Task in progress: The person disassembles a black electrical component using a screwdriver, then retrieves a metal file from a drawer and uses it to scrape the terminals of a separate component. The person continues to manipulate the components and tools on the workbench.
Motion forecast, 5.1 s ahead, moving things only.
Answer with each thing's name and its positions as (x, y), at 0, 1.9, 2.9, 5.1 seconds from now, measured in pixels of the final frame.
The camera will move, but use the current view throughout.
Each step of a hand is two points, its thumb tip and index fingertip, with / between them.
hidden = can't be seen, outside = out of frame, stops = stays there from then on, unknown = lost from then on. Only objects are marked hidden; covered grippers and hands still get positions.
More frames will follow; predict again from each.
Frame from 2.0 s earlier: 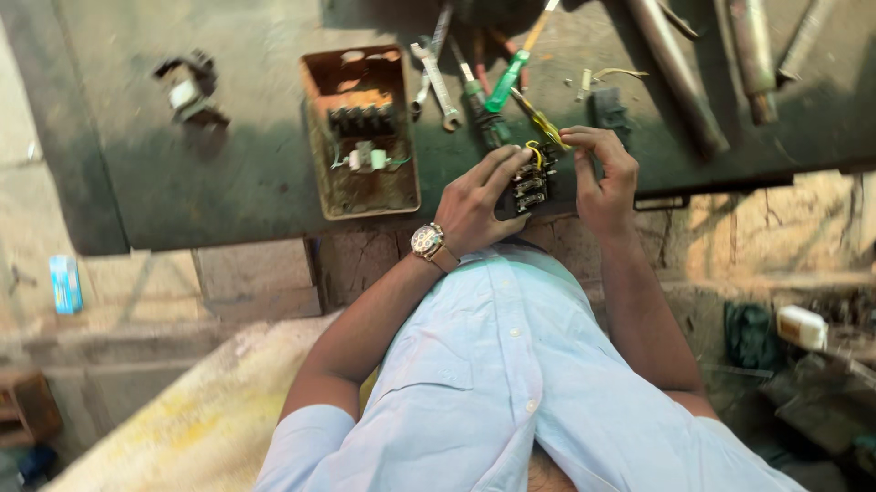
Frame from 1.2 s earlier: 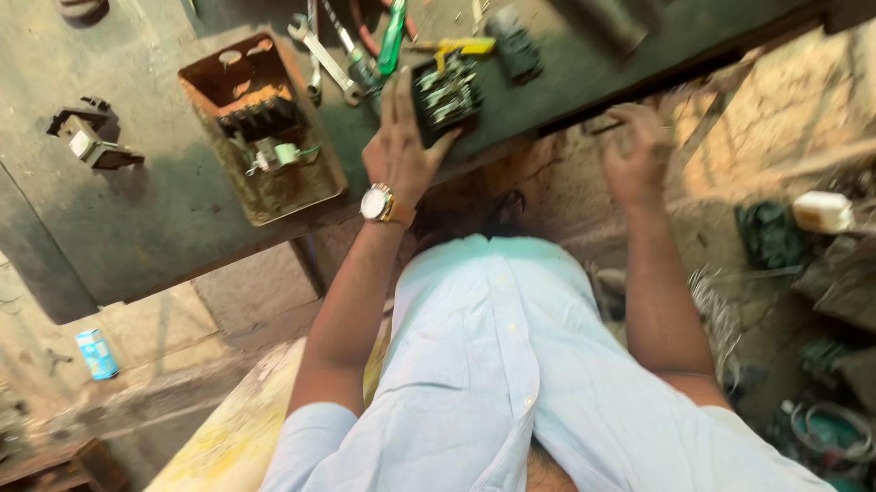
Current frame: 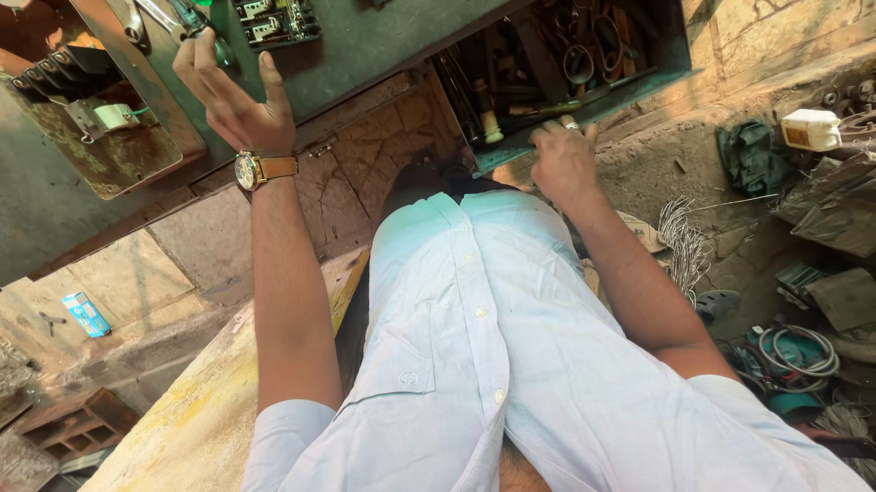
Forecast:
metal file with cream handle: (483, 102) (629, 132) (236, 228) outside
teal metal tool drawer: (564, 75) (538, 99) stops
left hand: (261, 46)/(205, 20) (253, 48)/(153, 24) (193, 207)/(243, 149) outside
right hand: (548, 150)/(533, 142) (676, 130)/(691, 122) (390, 300)/(373, 275) outside

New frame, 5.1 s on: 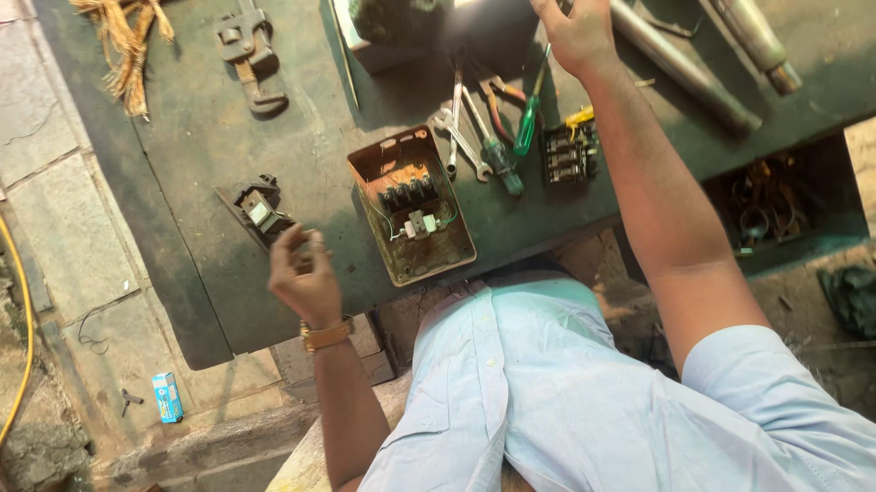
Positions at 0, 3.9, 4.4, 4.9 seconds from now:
metal file with cream handle: (260, 235) (278, 246) stops
green checked cloth: (397, 19) (397, 19) outside (305, 97)
left hand: (315, 233)/(300, 224) (380, 220)/(378, 222) stops

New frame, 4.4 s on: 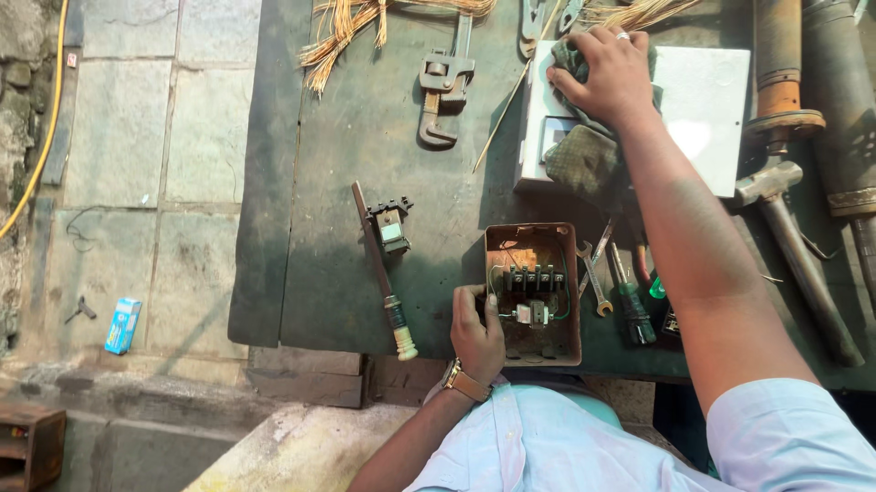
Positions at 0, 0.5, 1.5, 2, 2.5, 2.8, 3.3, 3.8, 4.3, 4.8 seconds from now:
metal file with cream handle: (383, 273) (383, 273) (383, 273) (383, 273) (379, 277) (341, 268) (349, 247) (350, 241) stops
green checked cloth: (597, 123) (607, 151) stops
left hand: (491, 295)/(485, 290) (494, 297)/(485, 294) (410, 339)/(449, 307) (446, 329)/(457, 291) (406, 316)/(369, 285) (356, 301)/(323, 278) (353, 286)/(339, 278) (359, 279)/(341, 271) (361, 274)/(341, 262) (363, 273)/(343, 264)
right hand: (554, 71)/(573, 42) (630, 126)/(646, 89) (637, 333)/(595, 309) (613, 331)/(582, 305) (593, 343)/(583, 306) (600, 341)/(594, 309) (584, 353)/(578, 334) (531, 355)/(527, 344) (525, 353)/(522, 344) (519, 353)/(518, 346)

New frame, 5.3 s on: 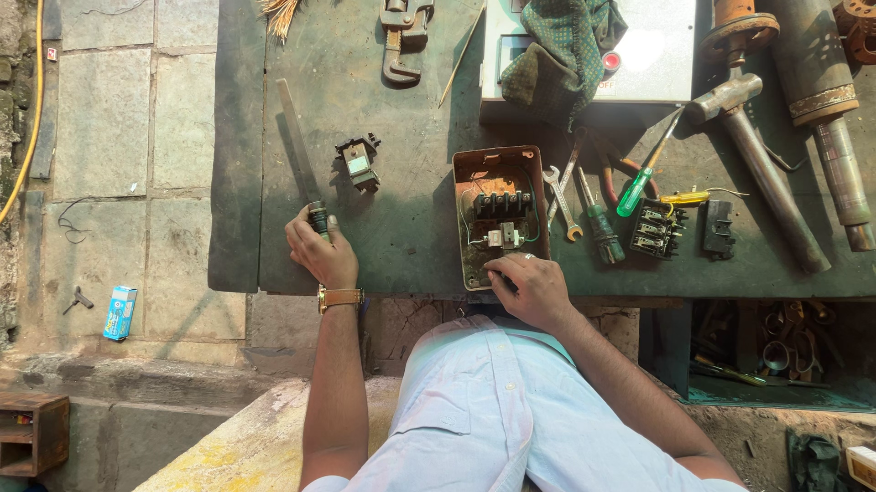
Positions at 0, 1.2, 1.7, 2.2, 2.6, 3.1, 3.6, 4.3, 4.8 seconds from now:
small black coil component with pale label: (359, 163) (359, 163) (359, 163) (359, 163) (383, 174) (419, 200) stops
left hand: (331, 217)/(310, 208) (339, 215)/(315, 205) (340, 214)/(316, 205) (386, 193)/(327, 138) (399, 196)/(375, 149) (424, 228)/(404, 169) (454, 208)/(440, 222) (675, 347)/(660, 349) (693, 384)/(705, 378)
right hand: (492, 274)/(492, 270) (495, 274)/(494, 267) (508, 294)/(526, 250) (500, 290)/(491, 278) (520, 284)/(499, 278) (514, 277)/(504, 264) (564, 324)/(565, 314) (798, 445)/(782, 438) (697, 374)/(692, 368)

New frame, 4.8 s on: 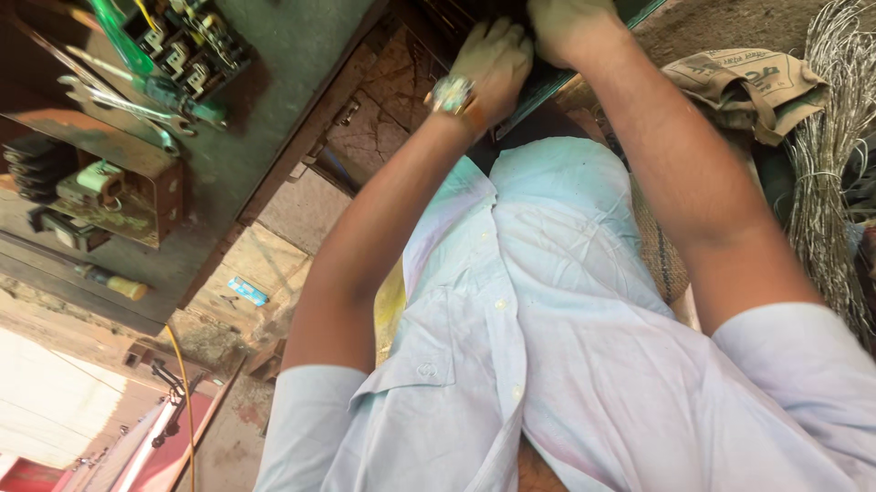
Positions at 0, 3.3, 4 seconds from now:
left hand: (512, 74)/(526, 48) (457, 67)/(477, 19) (470, 28)/outside
right hand: (543, 29)/(540, 21) (564, 60)/(557, 46) outside

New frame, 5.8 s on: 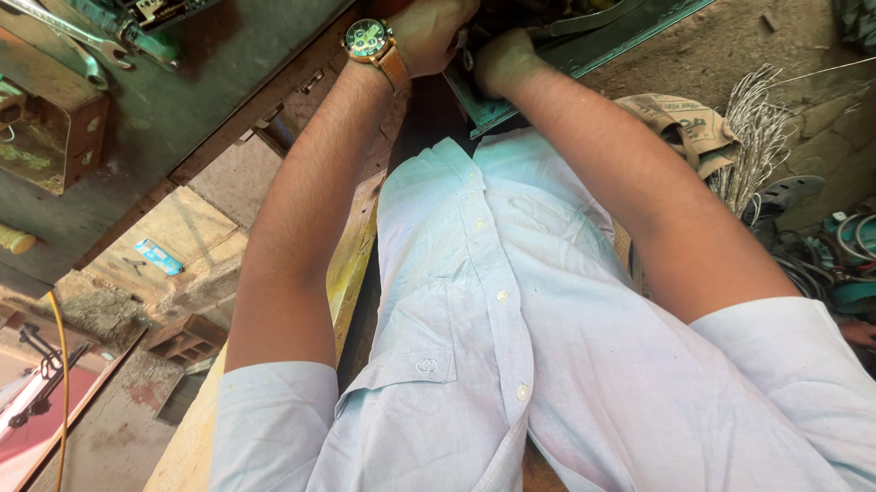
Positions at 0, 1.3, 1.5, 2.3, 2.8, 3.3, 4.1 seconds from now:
left hand: (464, 35)/(483, 15) (455, 27)/(473, 11) (462, 27)/(490, 4) (501, 12)/outside (493, 26)/outside (492, 34)/outside (485, 22)/outside
right hand: (485, 82)/(484, 69) (451, 50)/(448, 28) (476, 70)/(475, 53) (529, 51)/(520, 28) unknown

